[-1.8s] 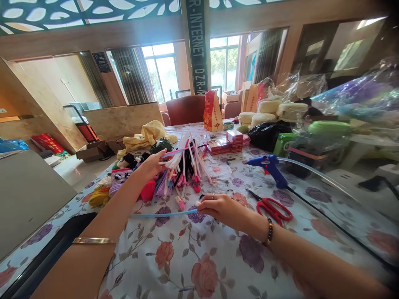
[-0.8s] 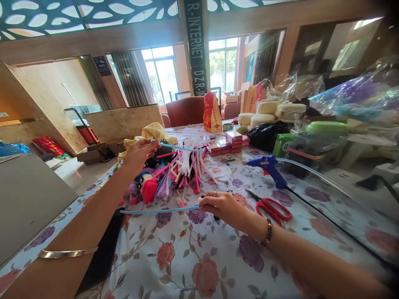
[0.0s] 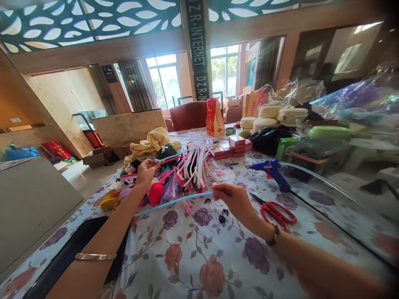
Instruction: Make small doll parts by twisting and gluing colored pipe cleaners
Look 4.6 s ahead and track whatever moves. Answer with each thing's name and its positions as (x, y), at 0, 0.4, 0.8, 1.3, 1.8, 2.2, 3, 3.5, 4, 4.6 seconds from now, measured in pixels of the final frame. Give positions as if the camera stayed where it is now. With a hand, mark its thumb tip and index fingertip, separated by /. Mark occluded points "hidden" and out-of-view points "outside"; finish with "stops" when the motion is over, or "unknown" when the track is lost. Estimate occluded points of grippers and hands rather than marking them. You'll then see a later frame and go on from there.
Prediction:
light blue pipe cleaner: (176, 201) (199, 163) (216, 156) (194, 163) (191, 156) (178, 132) (159, 170) (159, 162) (202, 186) (215, 165)
light blue pipe cleaner: (170, 159) (164, 156) (171, 165) (170, 169) (167, 167) (162, 173) (165, 183) stops
left hand: (164, 161)/(158, 163) (158, 168)/(158, 170) (175, 181)/(175, 184) (183, 186)/(183, 182) (177, 186)/(182, 182) (170, 178)/(169, 178) (151, 176)/(149, 177) (155, 176)/(154, 178) (196, 203)/(201, 199) (198, 200)/(207, 196)
right hand: (213, 190)/(211, 191) (231, 174)/(234, 175) (228, 176)/(231, 174) (222, 179)/(223, 175) (215, 164)/(215, 161) (198, 148)/(195, 146) (179, 175)/(169, 178) (177, 185)/(178, 187) (199, 198)/(200, 206) (202, 204)/(201, 205)

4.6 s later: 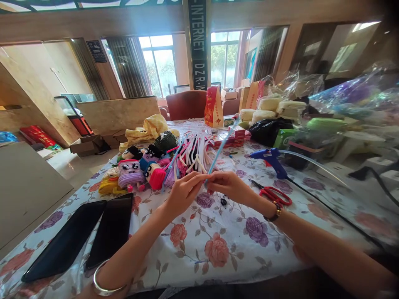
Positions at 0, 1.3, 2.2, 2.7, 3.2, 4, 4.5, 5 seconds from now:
light blue pipe cleaner: (221, 149) (183, 156) (193, 166) (188, 167) (191, 168) (191, 166) stops
left hand: (203, 182)/(212, 179) (196, 179)/(201, 178) (204, 187)/(207, 185) (204, 186)/(206, 183) (204, 185)/(207, 182) (205, 184)/(204, 185) (207, 185)/(209, 181) (209, 185)/(207, 185)
right hand: (207, 186)/(205, 187) (209, 181)/(207, 182) (214, 185)/(213, 187) (213, 178)/(209, 180) (209, 188)/(202, 172) (210, 185)/(211, 165) (215, 185)/(210, 174) (215, 186)/(211, 175)

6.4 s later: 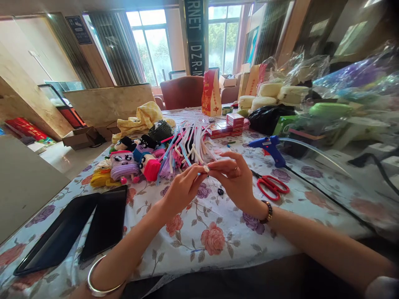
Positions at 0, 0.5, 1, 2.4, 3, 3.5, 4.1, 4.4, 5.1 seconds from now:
light blue pipe cleaner: (186, 155) (184, 158) (184, 158) (186, 156) (185, 156) (184, 156) (185, 155) (187, 154) (200, 158)
right hand: (209, 173)/(220, 158) (209, 173)/(219, 157) (209, 173)/(219, 158) (210, 172)/(212, 162) (207, 169)/(204, 170) (206, 173)/(206, 169) (208, 171)/(207, 171) (207, 173)/(208, 175) (205, 185)/(208, 188)

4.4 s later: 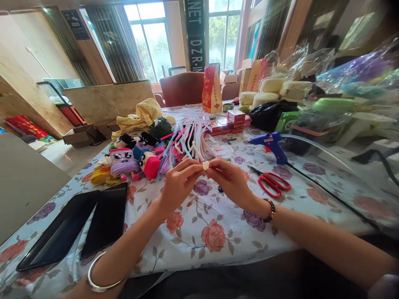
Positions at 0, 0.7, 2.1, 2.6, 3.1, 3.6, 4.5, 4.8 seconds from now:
light blue pipe cleaner: (186, 151) (200, 155) (230, 134) (244, 141) (255, 149) (259, 150) (254, 152) (255, 153)
left hand: (203, 171)/(206, 173) (207, 176)/(203, 178) (209, 178)/(210, 177) (207, 172)/(205, 173) (207, 167)/(206, 172) (208, 167)/(207, 175) (210, 177)/(206, 170) (208, 176)/(205, 172)
right hand: (207, 170)/(208, 172) (205, 182)/(208, 185) (209, 171)/(207, 172) (205, 171)/(204, 173) (203, 172)/(202, 172) (205, 170)/(205, 170) (207, 170)/(210, 170) (208, 170)/(209, 171)

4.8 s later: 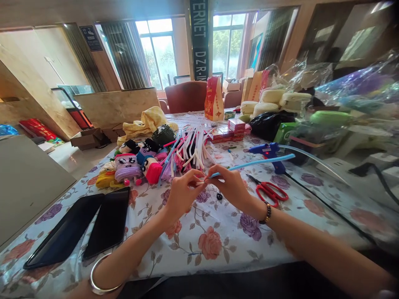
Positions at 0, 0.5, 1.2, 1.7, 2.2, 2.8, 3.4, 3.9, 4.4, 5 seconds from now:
light blue pipe cleaner: (252, 164) (253, 167) (259, 178) (258, 172) (248, 180) (246, 168) (240, 166) (232, 164) (239, 164) (237, 162)
left hand: (207, 184)/(204, 180) (205, 181)/(199, 177) (204, 179)/(206, 181) (202, 176)/(203, 182) (199, 170)/(201, 175) (206, 174)/(207, 179) (206, 175)/(206, 179) (207, 178)/(207, 184) stops
right hand: (208, 178)/(209, 179) (208, 176)/(208, 176) (209, 177)/(207, 176) (209, 175)/(210, 173) (206, 185)/(200, 187) (210, 176)/(212, 174) (208, 177)/(211, 168) (209, 180)/(212, 168) (208, 178)/(211, 173) (208, 177)/(210, 167)

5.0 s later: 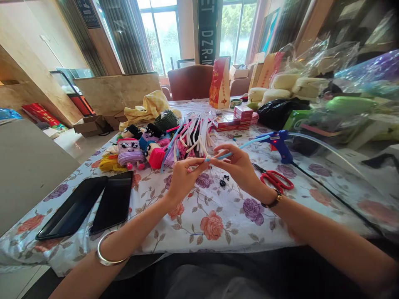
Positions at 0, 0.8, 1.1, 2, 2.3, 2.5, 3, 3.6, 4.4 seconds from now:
left hand: (211, 163)/(212, 161) (207, 159)/(211, 161) (209, 163)/(209, 163) (210, 163)/(205, 159) (209, 162)/(205, 162) (208, 163)/(206, 162) (211, 172)/(210, 175) (211, 164)/(208, 161) (211, 162)/(213, 164)
right hand: (211, 161)/(214, 151) (212, 158)/(214, 159) (211, 161)/(212, 162) (212, 159)/(213, 160) (211, 161)/(211, 162) (211, 161)/(211, 163) (209, 167)/(209, 167) (212, 160)/(212, 161) (210, 161)/(210, 162)

